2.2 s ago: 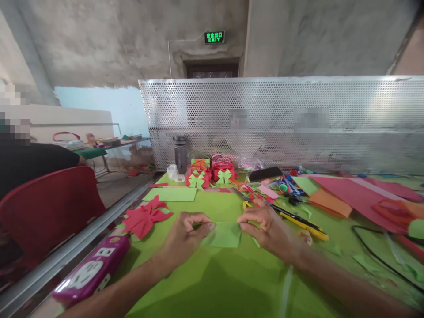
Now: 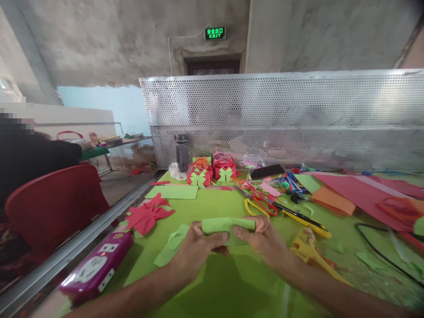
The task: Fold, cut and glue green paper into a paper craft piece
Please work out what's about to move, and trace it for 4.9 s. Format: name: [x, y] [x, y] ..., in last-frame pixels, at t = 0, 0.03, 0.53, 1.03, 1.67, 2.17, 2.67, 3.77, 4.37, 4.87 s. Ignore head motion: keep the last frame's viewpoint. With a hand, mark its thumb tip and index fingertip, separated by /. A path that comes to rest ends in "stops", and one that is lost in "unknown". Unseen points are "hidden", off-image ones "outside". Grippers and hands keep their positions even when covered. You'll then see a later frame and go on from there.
creased green paper piece: [227, 225] [227, 224] [225, 227] [225, 217] [226, 218] [226, 227] hidden [240, 256] [232, 253] [229, 257]
left hand: [233, 233]/[226, 229] [232, 233]/[225, 229] [227, 224]/[227, 232] [219, 219]/[220, 225] [217, 213]/[223, 228] [219, 218]/[220, 221] [216, 217]/[206, 194] [229, 292]/[241, 253] [192, 225]/[188, 232] [181, 236]/[176, 240]
right hand: [229, 228]/[227, 233] [230, 228]/[227, 234] [231, 226]/[230, 239] [241, 210]/[238, 227] [241, 218]/[234, 200] [241, 213]/[255, 225] unknown

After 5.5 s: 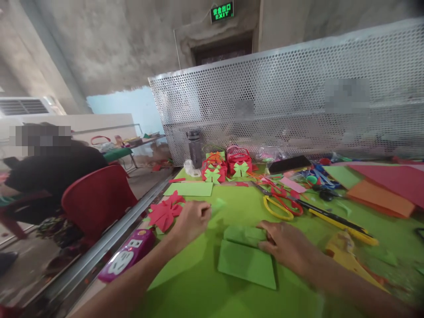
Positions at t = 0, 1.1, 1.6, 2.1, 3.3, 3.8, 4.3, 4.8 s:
creased green paper piece: [247, 257] [241, 255] [240, 255] [239, 257] [242, 245] [240, 229] [242, 213] [242, 213]
small green paper strip: [216, 207] [251, 204] [251, 204] [251, 204] [251, 204] [251, 204] hidden hidden
long green paper sheet: [189, 189] [180, 188] [181, 188] [185, 190] [219, 172] [217, 169] [241, 191] [241, 190]
left hand: [209, 213]/[202, 220] [215, 186]/[212, 182] [212, 195]/[211, 189] [218, 190]/[216, 183] [212, 175]/[207, 176] [206, 173]/[204, 173] [224, 193]/[224, 189] outside/[294, 299]
right hand: [264, 242]/[260, 237] [265, 247]/[262, 245] [264, 247]/[254, 237] [265, 251]/[256, 244] [251, 220]/[249, 209] [261, 223]/[252, 208] unknown

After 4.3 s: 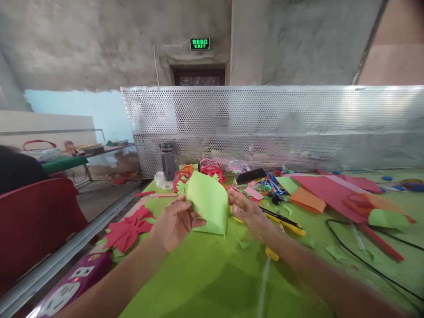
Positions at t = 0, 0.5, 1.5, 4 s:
long green paper sheet: [209, 201] [208, 200] [208, 263] [215, 299]
left hand: [193, 204]/[193, 199] outside/[249, 294] [191, 271]/[199, 266] unknown

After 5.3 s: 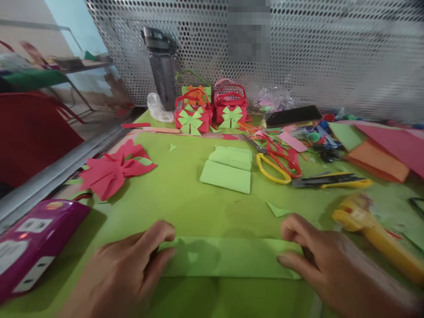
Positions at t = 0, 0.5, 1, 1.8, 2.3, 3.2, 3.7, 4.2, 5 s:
long green paper sheet: [227, 258] [226, 257] [233, 258] [235, 259] [232, 256] [229, 252] [214, 249] [232, 258] [236, 236]
right hand: [285, 251]/[289, 248] [289, 254]/[289, 245] [293, 249]/[291, 249] [287, 252]/[298, 259] [304, 258]/[269, 236] [332, 298]/[296, 272] outside/[299, 288] unknown

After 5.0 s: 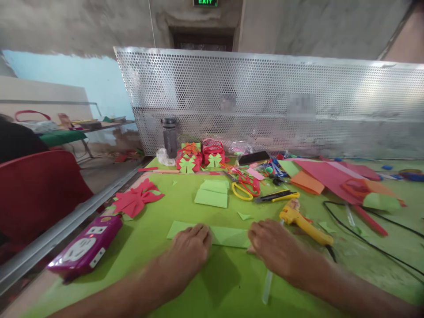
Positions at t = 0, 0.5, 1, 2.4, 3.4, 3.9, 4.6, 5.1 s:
long green paper sheet: [219, 236] [221, 205] [222, 206] [226, 189] [225, 206] [194, 189] [215, 180] [212, 236]
left hand: [196, 248]/[211, 241] [198, 199]/[206, 207] [214, 205]/[214, 216] [213, 191]/[212, 199] [212, 200]/[218, 207] [218, 207]/[227, 212] [180, 164]/[185, 167] [191, 240]/[199, 247]
right hand: [251, 243]/[249, 245] [250, 207]/[242, 214] [236, 204]/[234, 213] [246, 189]/[243, 197] [243, 202]/[240, 213] [242, 208]/[238, 220] [250, 186]/[251, 197] [229, 234]/[225, 237]

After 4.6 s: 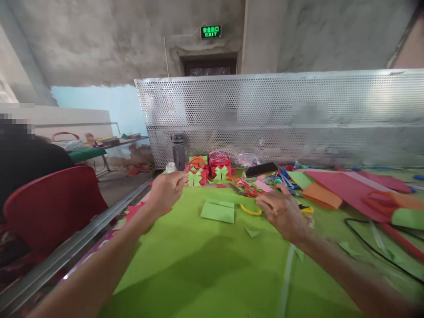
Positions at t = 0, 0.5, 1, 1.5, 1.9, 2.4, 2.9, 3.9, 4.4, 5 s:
long green paper sheet: [222, 194] [220, 254] [226, 253] [225, 258] [226, 257] [225, 257] [225, 257] [234, 257] [237, 257] [236, 267]
yellow and black utility knife: [305, 210] [305, 210] [305, 210] [282, 210] [298, 203] [327, 242] [376, 237] [296, 258] [308, 272] [297, 274]
yellow hot glue gun: [321, 244] [321, 244] [321, 244] [321, 244] [321, 244] [311, 235] [346, 244] [353, 246] stops
left hand: [189, 178]/[193, 181] [198, 258]/[207, 266] [211, 268]/[213, 263] [205, 270]/[208, 272] [205, 273]/[207, 271] unknown
right hand: [258, 200]/[260, 212] [237, 253]/[233, 256] [272, 215]/[269, 207] [280, 197]/[277, 190] [303, 213]/[302, 203] [349, 253]/[332, 239] [372, 244]/[366, 235] [304, 278]/[301, 267] [308, 292]/[296, 275] [301, 286]/[293, 272]

